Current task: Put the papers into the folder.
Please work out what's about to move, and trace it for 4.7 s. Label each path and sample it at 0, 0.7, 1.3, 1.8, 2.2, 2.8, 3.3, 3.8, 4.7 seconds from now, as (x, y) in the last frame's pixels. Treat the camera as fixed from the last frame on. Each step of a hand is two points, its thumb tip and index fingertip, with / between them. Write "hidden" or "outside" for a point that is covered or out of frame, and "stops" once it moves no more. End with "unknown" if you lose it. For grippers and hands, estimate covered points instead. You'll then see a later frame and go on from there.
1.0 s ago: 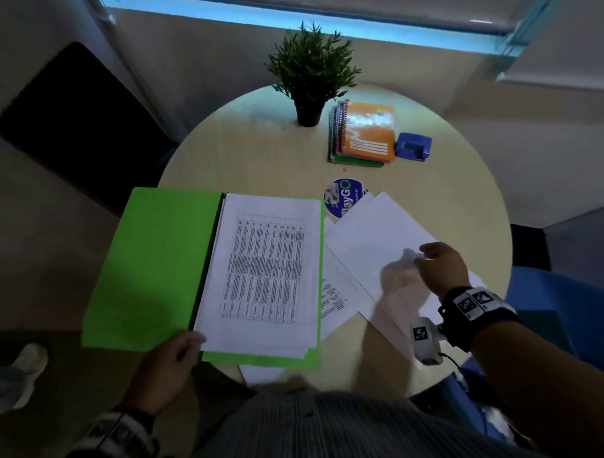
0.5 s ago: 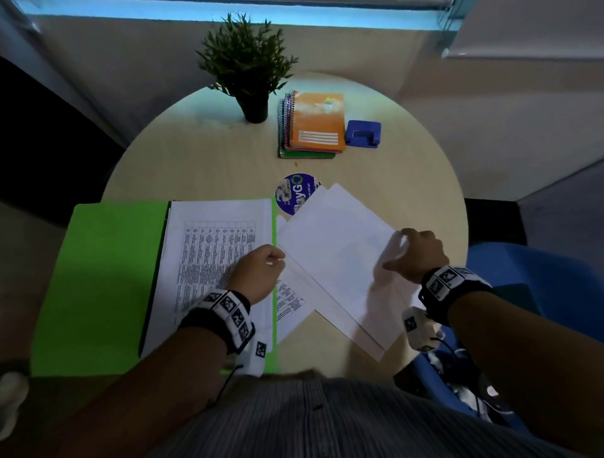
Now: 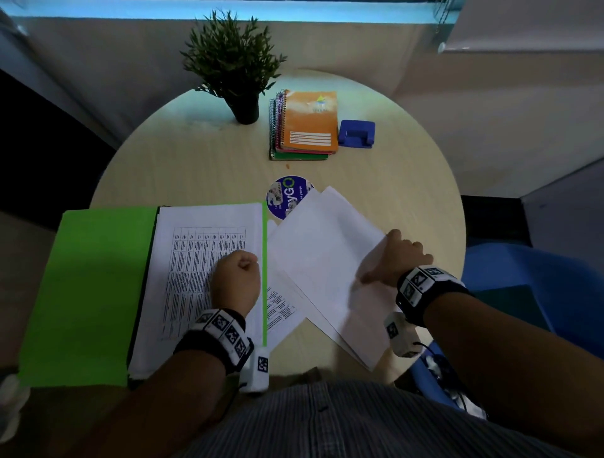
bunch of white sheets with blank backs: (335, 269) (344, 252) (302, 199) (211, 242) (209, 247) (206, 244) (204, 244) (214, 230) (283, 235)
white sheet with printed table: (282, 307) (282, 307) (283, 304) (284, 302) (286, 303) (286, 295) (317, 262) (393, 209) (318, 269)
left hand: (246, 266)/(258, 261) (239, 272)/(246, 268) (285, 213)/(278, 210) (184, 262)/(179, 261) (179, 269)/(178, 268) (175, 267)/(177, 265) (177, 267)/(173, 267) (186, 246)/(184, 240) (277, 232)/(285, 238)
right hand: (357, 280)/(390, 242) (381, 264)/(394, 257) (292, 270)/(282, 247) (297, 297)/(306, 256) (289, 286)/(308, 263) (296, 280)/(301, 274) (354, 245)/(352, 244) (467, 182)/(468, 179) (381, 218)/(378, 221)

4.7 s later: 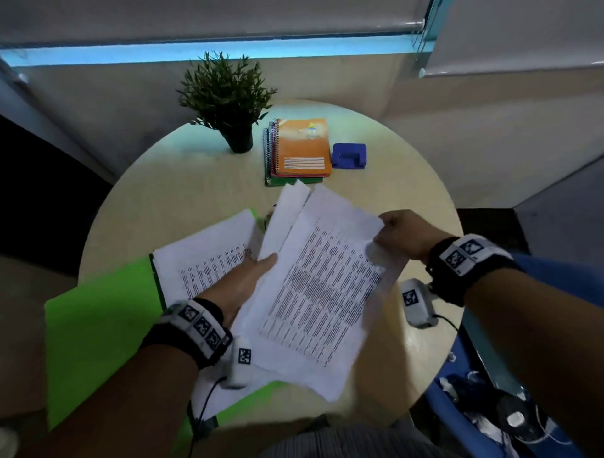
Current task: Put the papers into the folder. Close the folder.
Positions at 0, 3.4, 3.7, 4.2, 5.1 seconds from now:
green folder: (165, 326) (165, 326) (165, 326) (147, 335) (241, 282)
white sheet with printed table: (321, 293) hidden (236, 302) (236, 302) hidden

